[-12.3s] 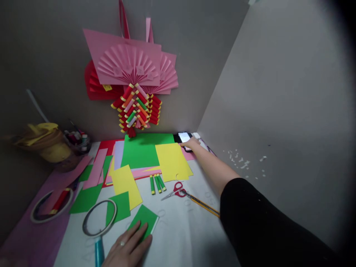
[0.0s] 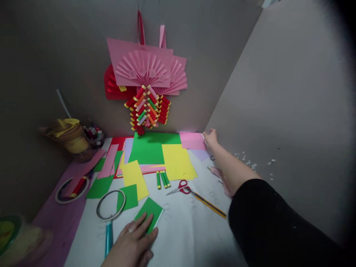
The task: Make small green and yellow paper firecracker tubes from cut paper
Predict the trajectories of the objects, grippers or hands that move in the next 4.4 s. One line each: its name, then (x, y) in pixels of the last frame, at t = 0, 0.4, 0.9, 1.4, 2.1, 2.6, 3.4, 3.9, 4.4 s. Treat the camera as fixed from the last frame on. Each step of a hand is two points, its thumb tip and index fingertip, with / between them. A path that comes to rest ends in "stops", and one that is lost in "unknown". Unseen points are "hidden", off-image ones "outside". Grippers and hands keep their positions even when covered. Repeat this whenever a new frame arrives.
small green paper square: (149, 215) (149, 215) (153, 210) (154, 209) (154, 206) (150, 212) (150, 209) (149, 210) (154, 203)
thin white tape roll: (111, 205) (111, 205) (111, 205) (111, 205) (113, 207) (111, 215) stops
left hand: (144, 249)/(158, 232) (151, 242)/(158, 233) (144, 248)/(151, 241) (135, 228)/(144, 218) (117, 225)/(128, 209) (152, 248)/(157, 227) (152, 249)/(148, 245) (153, 248)/(148, 242) unknown

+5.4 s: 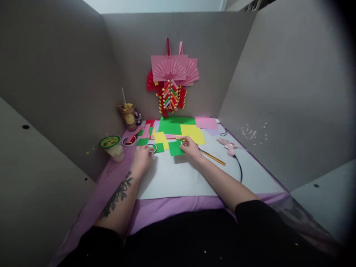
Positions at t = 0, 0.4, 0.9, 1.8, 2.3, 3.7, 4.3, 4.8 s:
small green paper square: (176, 148) (172, 157) stops
thin white tape roll: (150, 149) (151, 149) (159, 142) (170, 152) (168, 152) (150, 142) (148, 150) (148, 150)
left hand: (152, 154)/(155, 153) (146, 152)/(148, 153) (160, 148)/(159, 149) (166, 158)/(168, 159) (165, 159)/(168, 160) (151, 144)/(153, 144) (168, 165)/(176, 163) (166, 154)/(167, 150)
right hand: (181, 148)/(179, 142) (172, 151)/(167, 146) (169, 175)/(167, 158) (175, 152)/(173, 151) (176, 152)/(174, 150) (183, 148)/(184, 149) (180, 152)/(180, 148) (179, 152)/(180, 156)

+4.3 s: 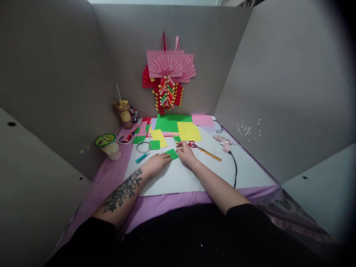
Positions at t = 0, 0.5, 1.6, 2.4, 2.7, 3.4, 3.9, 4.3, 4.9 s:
left hand: (165, 162)/(173, 160) (162, 151)/(164, 147) (169, 163)/(173, 158) (166, 158)/(170, 159) (167, 157)/(170, 158) (168, 159)/(172, 159) stops
right hand: (177, 149)/(177, 145) (176, 149)/(177, 152) (177, 144)/(180, 148) (176, 145)/(179, 147) (171, 155)/(174, 155) (171, 158)/(173, 158) stops

